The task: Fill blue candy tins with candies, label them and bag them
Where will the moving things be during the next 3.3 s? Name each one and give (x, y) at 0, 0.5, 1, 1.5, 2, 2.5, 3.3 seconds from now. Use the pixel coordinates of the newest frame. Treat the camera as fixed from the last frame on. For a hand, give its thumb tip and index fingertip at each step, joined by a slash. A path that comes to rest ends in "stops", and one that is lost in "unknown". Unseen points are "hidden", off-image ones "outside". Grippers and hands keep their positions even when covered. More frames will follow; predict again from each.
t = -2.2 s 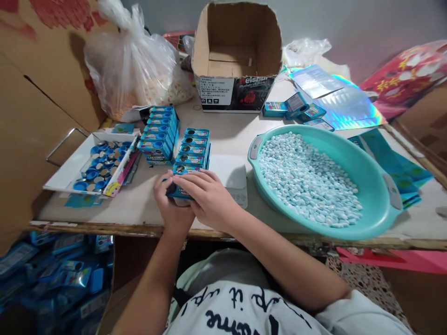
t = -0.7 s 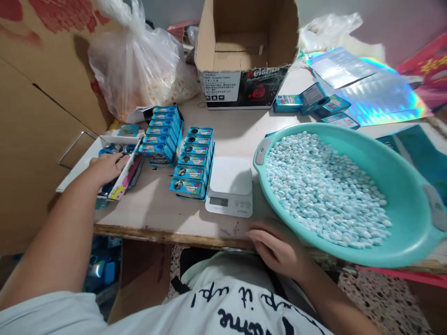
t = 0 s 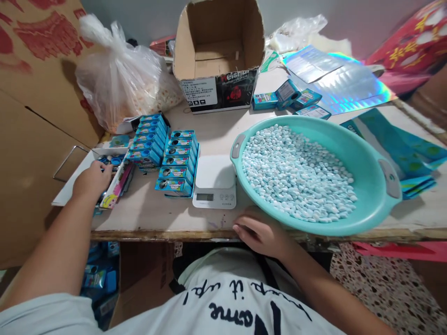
left hand: (114, 166)/(107, 171) (119, 169)/(105, 171) (122, 144)/(126, 139) (180, 127)/(175, 126) (179, 137)/(178, 135) (173, 135)/(172, 131) (120, 183)/(111, 186)
right hand: (236, 228)/(236, 232) (236, 221)/(236, 226) (234, 217)/(233, 221) (238, 218)/(232, 221) stops

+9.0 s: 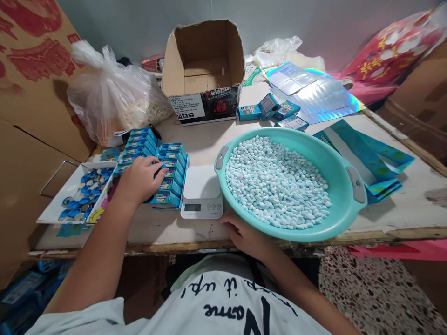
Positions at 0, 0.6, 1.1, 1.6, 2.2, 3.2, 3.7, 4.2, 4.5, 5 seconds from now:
small round blue cap: hidden hidden hidden hidden hidden hidden hidden hidden (124, 185) (147, 194)
left hand: (165, 168)/(164, 167) (159, 168)/(166, 168) (104, 181)/(109, 175) (101, 200)/(95, 201) (147, 170)/(142, 170) (160, 171)/(154, 168) (106, 194)/(90, 199) (100, 186)/(92, 191) (133, 183)/(135, 181) (157, 192)/(160, 188)

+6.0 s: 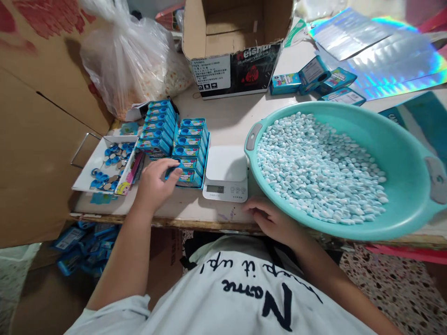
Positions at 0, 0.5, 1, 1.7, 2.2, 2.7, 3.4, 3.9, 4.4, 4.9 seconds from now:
small round blue cap: (170, 171) (177, 162) (177, 162) (177, 162) (177, 162) (177, 162) (177, 162) (177, 162) (167, 159) (168, 158)
left hand: (184, 171)/(183, 167) (120, 178)/(114, 178) (129, 174)/(119, 174) (166, 177)/(170, 173) (185, 190)/(176, 175) (182, 186)/(179, 176) (211, 137)/(203, 118) (200, 183)/(176, 167) (195, 185)/(160, 162) (194, 182)/(167, 165)

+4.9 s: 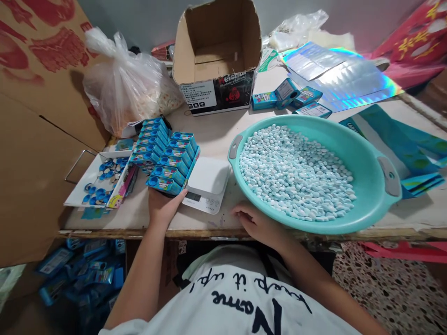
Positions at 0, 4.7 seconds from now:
bunch of teal printed labels: (398, 149) outside
right hand: (241, 215)/(231, 216) outside

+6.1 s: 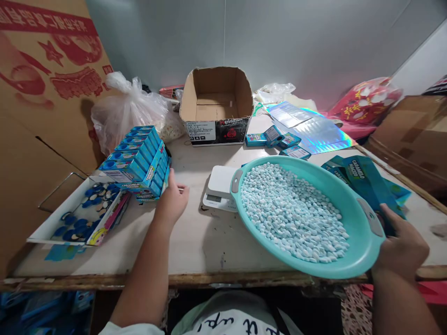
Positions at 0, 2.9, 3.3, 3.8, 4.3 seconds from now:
bunch of teal printed labels: (370, 186) (428, 191) (423, 188) (420, 188) (417, 187)
left hand: (189, 188)/(172, 170) (176, 193)/(162, 183) (176, 193)/(160, 184) unknown
right hand: (372, 217)/(384, 203) (439, 228)/outside (435, 226)/(442, 220) (434, 225)/(443, 219) (429, 224)/(437, 217)

